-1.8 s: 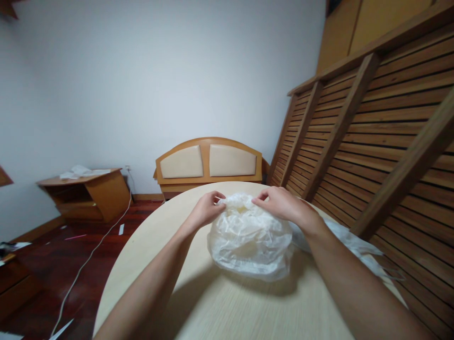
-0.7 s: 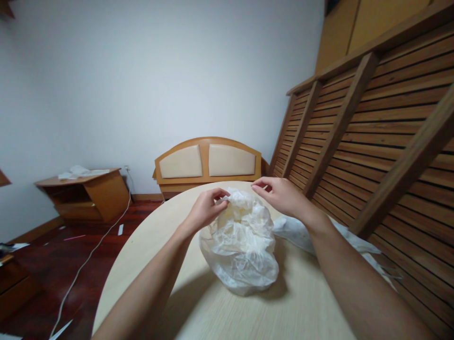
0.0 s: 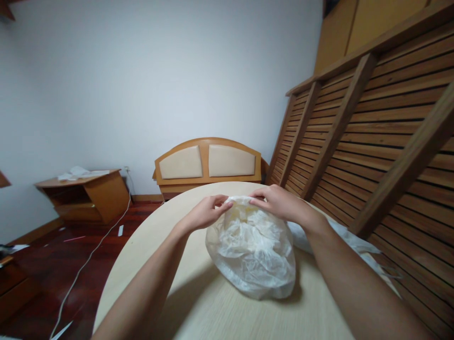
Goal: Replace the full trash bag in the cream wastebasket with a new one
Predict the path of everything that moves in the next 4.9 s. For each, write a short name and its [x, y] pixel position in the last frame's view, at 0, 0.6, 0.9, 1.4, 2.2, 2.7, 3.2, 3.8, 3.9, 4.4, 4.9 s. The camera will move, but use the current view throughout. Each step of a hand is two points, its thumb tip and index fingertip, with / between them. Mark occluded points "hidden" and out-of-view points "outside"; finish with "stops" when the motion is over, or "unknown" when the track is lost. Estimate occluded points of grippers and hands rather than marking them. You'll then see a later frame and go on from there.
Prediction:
white plastic trash bag: [250, 246] [245, 246] [240, 247] [235, 235] [235, 220] [229, 211] [232, 217] stops
cream wastebasket: [243, 234] [241, 233] [239, 232] [232, 224] [230, 219] [228, 213] [230, 216] stops
left hand: [234, 202]/[235, 207] [227, 207]/[226, 206] [223, 206]/[222, 208] [216, 203]/[213, 196] [225, 192]/[221, 189] [224, 240]/[233, 234] [225, 246]/[227, 245] [216, 236]/[214, 241] [205, 223]/[203, 230] [203, 224]/[200, 221] [198, 219]/[194, 214]
right hand: [248, 201]/[246, 206] [249, 200]/[254, 210] [249, 197]/[251, 209] [246, 208]/[244, 204] [241, 208]/[237, 208] [244, 209]/[239, 200] [257, 236]/[256, 239] [262, 242]/[258, 245] [262, 237]/[258, 239] [266, 227]/[265, 221] [269, 231]/[263, 227]

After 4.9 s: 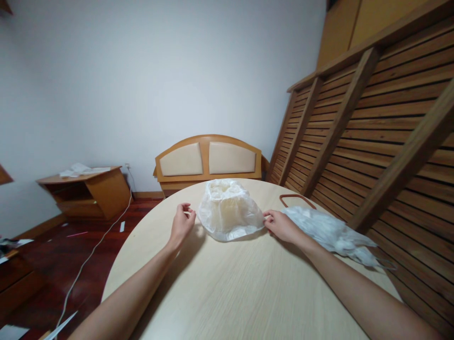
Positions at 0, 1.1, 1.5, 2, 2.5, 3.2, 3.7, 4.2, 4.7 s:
white plastic trash bag: [229, 211] [234, 209] [237, 212] [231, 211] [230, 204] [229, 213] [244, 225] [246, 228] [246, 235]
cream wastebasket: [228, 208] [228, 208] [228, 209] [225, 208] [222, 207] [221, 210] [234, 218] [235, 220] [237, 226]
left hand: [196, 211]/[192, 207] [246, 261]/[250, 247] [229, 223]/[235, 214] [210, 205]/[211, 203] [200, 206]/[201, 204] [202, 206]/[202, 206] [218, 219]/[222, 217] [224, 226]/[229, 223] [218, 223]/[225, 211]
right hand: [266, 224]/[260, 219] [264, 212]/[265, 218] [261, 219]/[265, 224] [261, 217]/[263, 220] [270, 200]/[267, 198] [263, 215]/[263, 209] [256, 220]/[248, 203] [259, 221]/[249, 216] [262, 214]/[252, 209]

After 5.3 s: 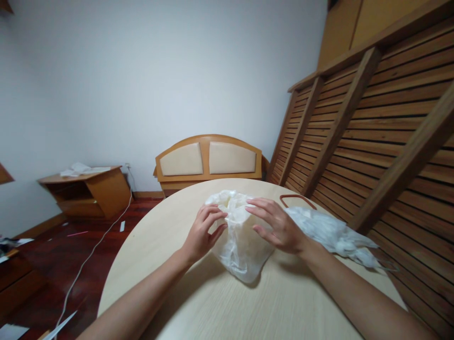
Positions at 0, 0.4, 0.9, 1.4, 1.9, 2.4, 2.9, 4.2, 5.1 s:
white plastic trash bag: [240, 236] [239, 240] [242, 235] [244, 235] [247, 231] [247, 229] [245, 224] [240, 234] [240, 236]
cream wastebasket: [235, 228] [237, 230] [236, 229] [238, 228] [241, 225] [242, 225] [242, 221] [236, 224] [237, 227]
left hand: [224, 223]/[228, 215] [216, 222]/[224, 213] [218, 223]/[225, 212] [221, 224]/[227, 212] [222, 222]/[224, 218] [227, 230]/[228, 223] [225, 215]/[231, 211] [224, 199]/[227, 195] [225, 202]/[228, 202]
right hand: [255, 225]/[246, 210] [262, 215]/[251, 210] [258, 221]/[250, 217] [250, 222]/[243, 215] [255, 220]/[249, 219] [264, 218]/[261, 221] [257, 216]/[257, 216] [245, 201]/[242, 196] [237, 199]/[234, 197]

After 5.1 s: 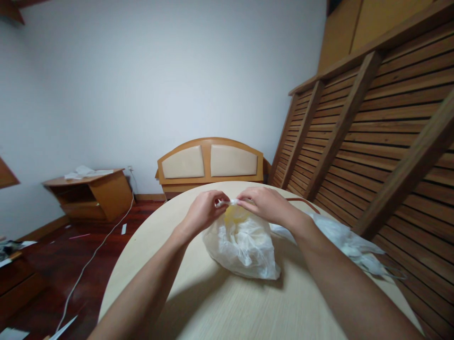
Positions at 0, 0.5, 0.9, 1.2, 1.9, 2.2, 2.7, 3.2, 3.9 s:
white plastic trash bag: [241, 241] [241, 242] [237, 242] [236, 236] [239, 243] [236, 243] [234, 243] [234, 247] [234, 249]
cream wastebasket: [238, 231] [236, 231] [232, 231] [231, 228] [229, 230] [229, 231] [228, 229] [228, 233] [229, 234]
left hand: [226, 206]/[229, 206] [231, 211]/[230, 203] [225, 207]/[226, 205] [221, 201]/[222, 201] [231, 207]/[231, 196] [223, 202]/[226, 198] [222, 204]/[224, 194] [224, 202]/[224, 200] [217, 203]/[221, 203]
right hand: [237, 203]/[235, 201] [244, 204]/[241, 205] [238, 204]/[233, 195] [241, 201]/[241, 198] [235, 201]/[231, 200] [231, 203]/[231, 193] [244, 205]/[235, 203] [239, 208]/[239, 212] [237, 204]/[236, 205]

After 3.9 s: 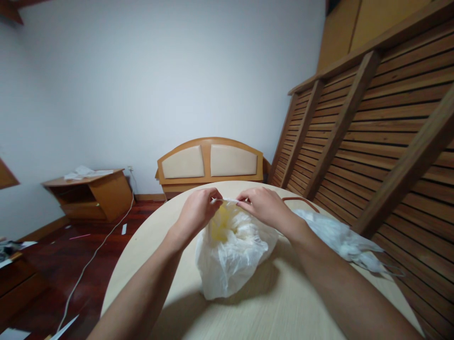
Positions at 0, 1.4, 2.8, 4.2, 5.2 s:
white plastic trash bag: [234, 247] [236, 250] [236, 248] [234, 228] [237, 235]
cream wastebasket: [229, 233] [230, 234] [230, 232] [228, 219] [228, 222]
left hand: [218, 202]/[221, 203] [222, 203]/[222, 203] [221, 200]/[221, 201] [211, 191]/[211, 193] [212, 196]/[212, 197]
right hand: [237, 203]/[237, 204] [232, 209]/[230, 193] [236, 204]/[235, 198] [213, 251]/[220, 235] [232, 208]/[232, 199]

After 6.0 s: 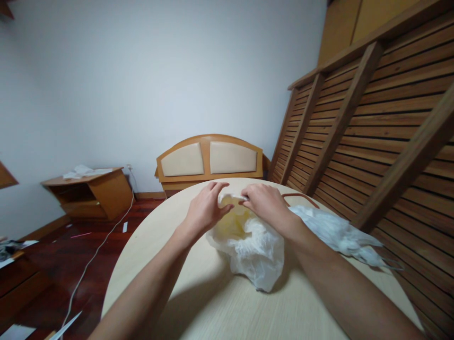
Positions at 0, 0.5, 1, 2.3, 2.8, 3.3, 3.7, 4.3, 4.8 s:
white plastic trash bag: [248, 242] [245, 238] [246, 239] [235, 222] [231, 219] [237, 230] [242, 234] [237, 218] [241, 207]
cream wastebasket: [235, 227] [234, 228] [233, 227] [227, 217] [224, 214] [235, 220] [235, 224] [230, 213] [235, 209]
left hand: [230, 205]/[228, 189] [218, 199]/[221, 200] [229, 204]/[228, 194] [213, 193]/[215, 194] [207, 191]/[209, 191] [226, 199]/[216, 196] [226, 199]/[226, 197] [213, 188]/[212, 189] [219, 189]/[219, 188]
right hand: [244, 202]/[246, 203] [243, 199]/[242, 196] [238, 199]/[235, 199] [241, 197]/[244, 200] [241, 195]/[241, 191] [246, 190]/[243, 191] [237, 196]/[231, 196] [223, 202]/[223, 195] [211, 245]/[226, 227]

